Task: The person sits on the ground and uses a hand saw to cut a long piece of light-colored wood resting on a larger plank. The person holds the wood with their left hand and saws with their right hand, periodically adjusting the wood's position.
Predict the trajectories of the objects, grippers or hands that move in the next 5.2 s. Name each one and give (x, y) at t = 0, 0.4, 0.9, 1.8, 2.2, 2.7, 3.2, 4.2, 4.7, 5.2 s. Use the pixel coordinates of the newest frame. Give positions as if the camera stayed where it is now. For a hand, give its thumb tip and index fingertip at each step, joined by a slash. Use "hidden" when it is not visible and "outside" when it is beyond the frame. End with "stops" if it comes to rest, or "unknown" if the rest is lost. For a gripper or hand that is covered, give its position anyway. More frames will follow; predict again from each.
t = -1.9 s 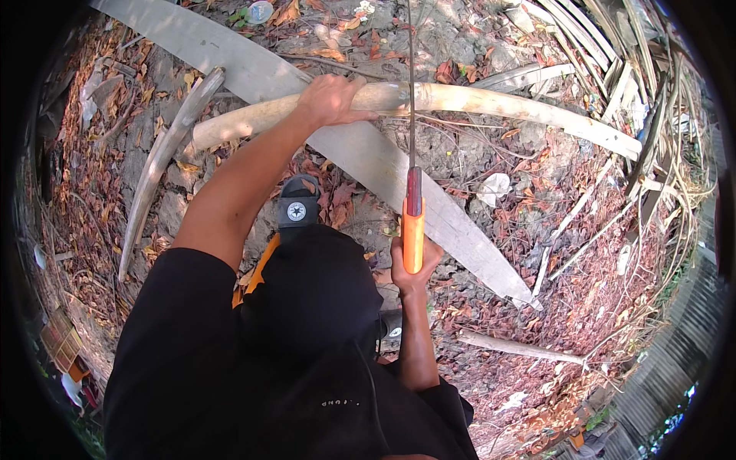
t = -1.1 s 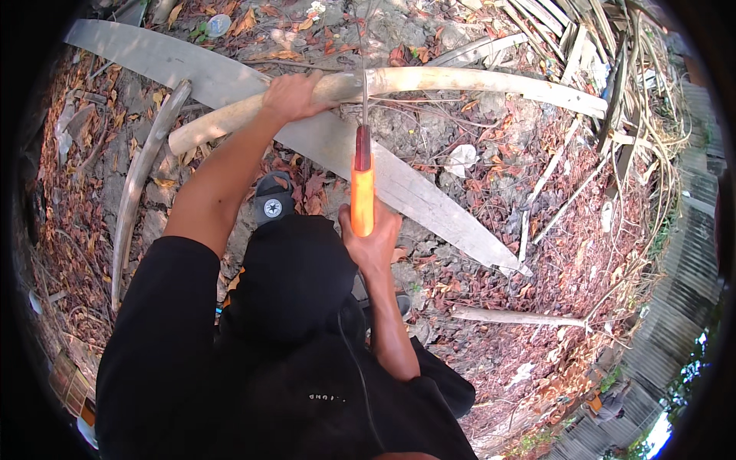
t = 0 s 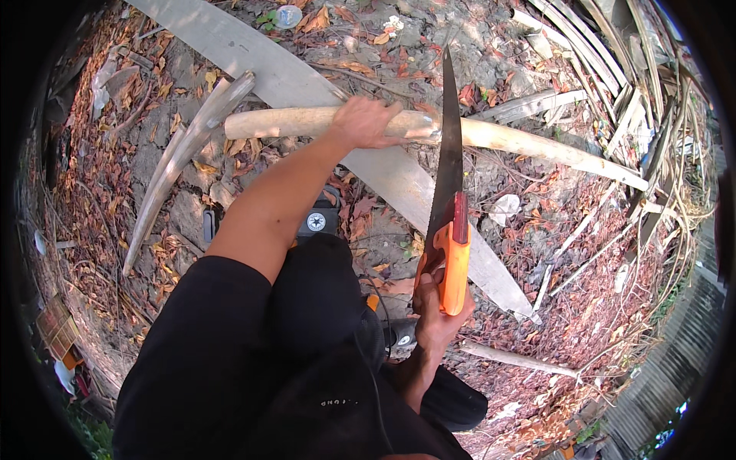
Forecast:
hand saw with orange handle: (451, 184) (463, 173) (458, 182) (428, 220) (427, 238) (453, 250) (500, 232) (451, 232) (446, 232) (444, 245)
long light-colored piece of wood: (435, 128) (433, 125) (442, 123) (445, 123) (451, 121) (457, 124) (454, 149) (439, 138) (435, 142) (448, 167)
left hand: (403, 146)/(389, 114) (405, 144)/(388, 110) (402, 141)/(385, 105) (404, 147)/(384, 108) (402, 139)/(385, 98) (392, 135)/(400, 94) (389, 165)/(383, 140) (390, 158)/(385, 121) (395, 147)/(395, 127) (411, 184)/(403, 152)
right hand: (427, 276)/(432, 279) (467, 252)/(465, 256) (433, 258)/(427, 258) (402, 308)/(406, 309) (399, 324)/(403, 323) (440, 343)/(443, 333) (469, 336)/(470, 335) (432, 329)/(439, 316) (427, 329)/(435, 319) (432, 337)/(438, 332)

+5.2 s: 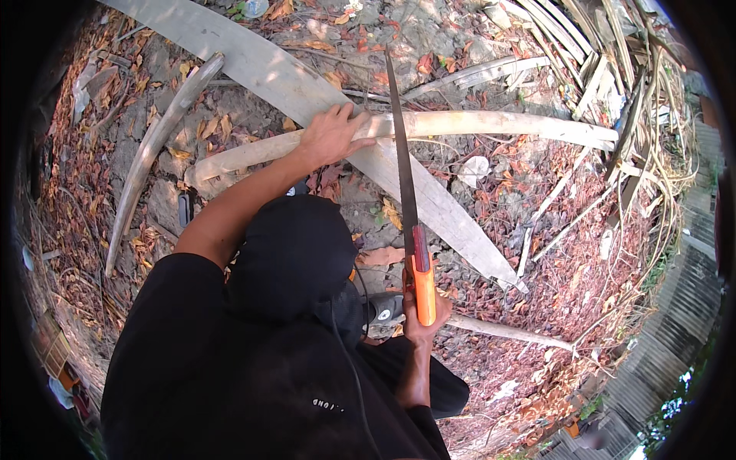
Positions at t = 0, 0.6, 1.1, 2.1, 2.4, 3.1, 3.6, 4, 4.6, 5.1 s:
hand saw with orange handle: (408, 195) (415, 196) (419, 197) (422, 196) (418, 196) (415, 205) (406, 150) (414, 155) (419, 210) (416, 174)
long light-colored piece of wood: (408, 124) (397, 112) (397, 113) (400, 115) (395, 115) (393, 118) (392, 108) (398, 110) (410, 112) (410, 109)
left hand: (373, 142)/(364, 115) (350, 120)/(351, 105) (349, 116)/(348, 108) (344, 121)/(350, 109) (347, 120)/(349, 110) (346, 119)/(350, 111) (343, 118)/(347, 110) (345, 118)/(345, 114) (353, 117)/(354, 103) (362, 121)/(362, 104)
right hand: (406, 294)/(412, 289) (414, 300)/(420, 294) (421, 299)/(428, 296) (420, 300)/(427, 297) (422, 294)/(428, 290) (420, 296)/(421, 295) (410, 239)/(414, 240) (420, 255)/(423, 257) (422, 314)/(424, 311) (425, 273)/(430, 277)

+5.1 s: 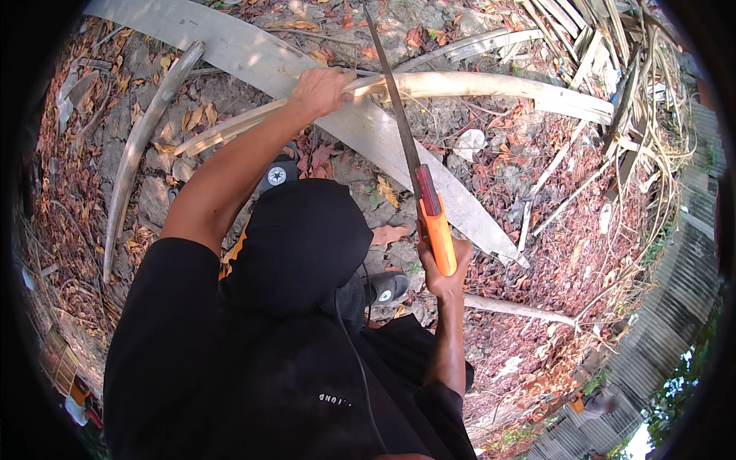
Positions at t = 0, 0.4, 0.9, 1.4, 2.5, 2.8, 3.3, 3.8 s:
hand saw with orange handle: (411, 149) (414, 151) (420, 172) (413, 138) (427, 176) (421, 177) (415, 156) (413, 150)
long light-colored piece of wood: (400, 84) (388, 87) (386, 89) (385, 85) (386, 88) (387, 91) stops
right hand: (425, 253)/(430, 256) (424, 248)/(427, 251) (433, 260)/(430, 249) (431, 234)/(432, 232) (449, 276)/(449, 276) (440, 278)/(443, 279) (430, 261)/(434, 262) (428, 245)/(432, 244)

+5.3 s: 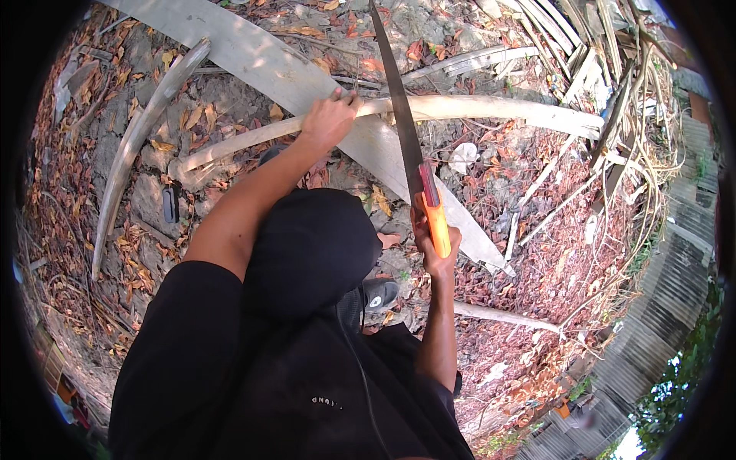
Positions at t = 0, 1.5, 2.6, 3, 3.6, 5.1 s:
hand saw with orange handle: (409, 140) (410, 165) (408, 156) (403, 154) (409, 143) (405, 158)
long light-colored piece of wood: (389, 107) (401, 103) (388, 103) (379, 101) (376, 97) (382, 104)
left hand: (341, 112)/(351, 97) (343, 109)/(348, 98) (349, 107)/(348, 94) (318, 110)/(310, 82) (296, 117)/(293, 92) (260, 144)/(251, 113)
right hand: (421, 236)/(421, 238) (423, 257)/(423, 255) (414, 246)/(414, 247) (407, 243)/(405, 242) (423, 229)/(418, 235) (408, 249)/(405, 254)

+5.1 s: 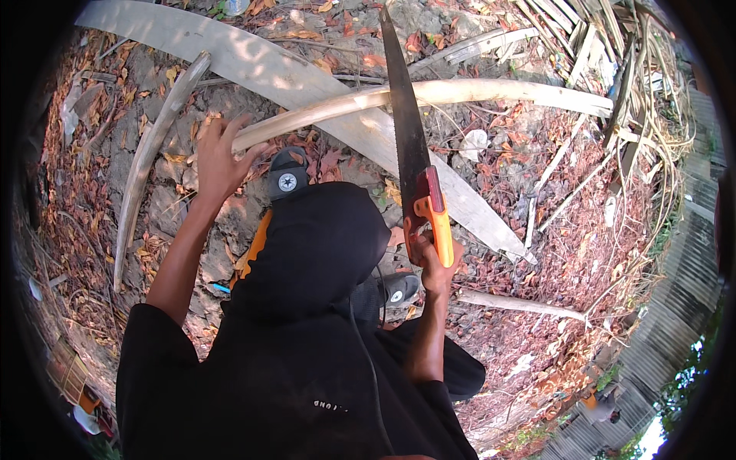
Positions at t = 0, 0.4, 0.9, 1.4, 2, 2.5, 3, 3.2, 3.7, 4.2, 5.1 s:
hand saw with orange handle: (412, 147) (418, 175) (416, 164) (411, 156) (407, 151) (420, 162) (424, 179) (424, 164) (421, 165) (416, 164) (423, 172)
long light-colored piece of wood: (383, 95) (392, 110) (392, 109) (390, 102) (392, 107) (389, 105) (392, 102) (390, 94) (390, 102) (390, 99) (390, 105)
left hand: (267, 147)/(254, 118) (377, 130)/(377, 96) (376, 127)/(371, 98) (376, 118)/(370, 92) (377, 123)/(373, 98) (355, 120)/(373, 95) (352, 116)/(368, 94) (351, 112)/(364, 93) (352, 111)/(362, 90) (353, 110)/(354, 103) (355, 109)/(356, 103)
right hand: (422, 238)/(420, 244) (432, 267)/(431, 267) (429, 264)/(427, 261) (416, 253)/(418, 252) (414, 253)/(421, 255) (436, 252)/(437, 250) (435, 267)/(435, 264) (440, 258)/(439, 262) (433, 258)/(437, 259) (433, 266)/(436, 261) (436, 257)/(435, 255)

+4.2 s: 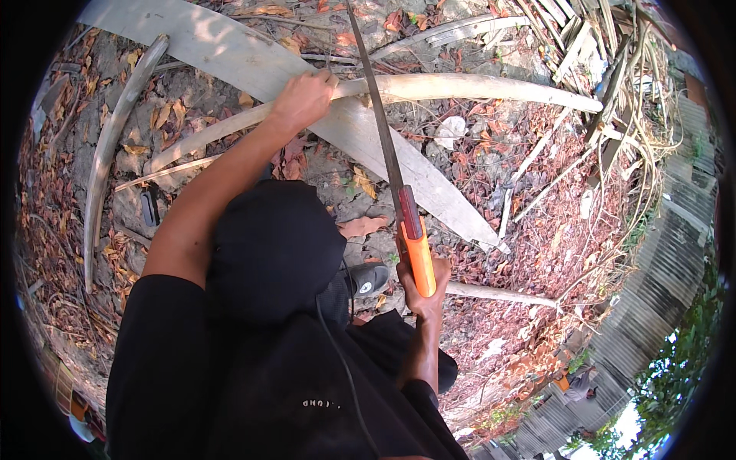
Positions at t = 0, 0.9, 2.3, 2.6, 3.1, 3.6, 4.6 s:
hand saw with orange handle: (391, 161) (398, 170) (387, 152) (396, 174) (399, 146) (402, 196) (409, 185)
left hand: (326, 97)/(329, 88) (328, 96)/(330, 89) (326, 99)/(329, 90) (324, 100)/(331, 88) (331, 88)/(325, 82) (327, 96)/(327, 87) (342, 109)/(336, 74)
right hand: (404, 273)/(407, 266) (408, 263)/(406, 260) (396, 259)/(398, 247) (394, 262)/(397, 245) (407, 241)/(408, 244) (409, 302)/(413, 301) (420, 294)/(426, 292)

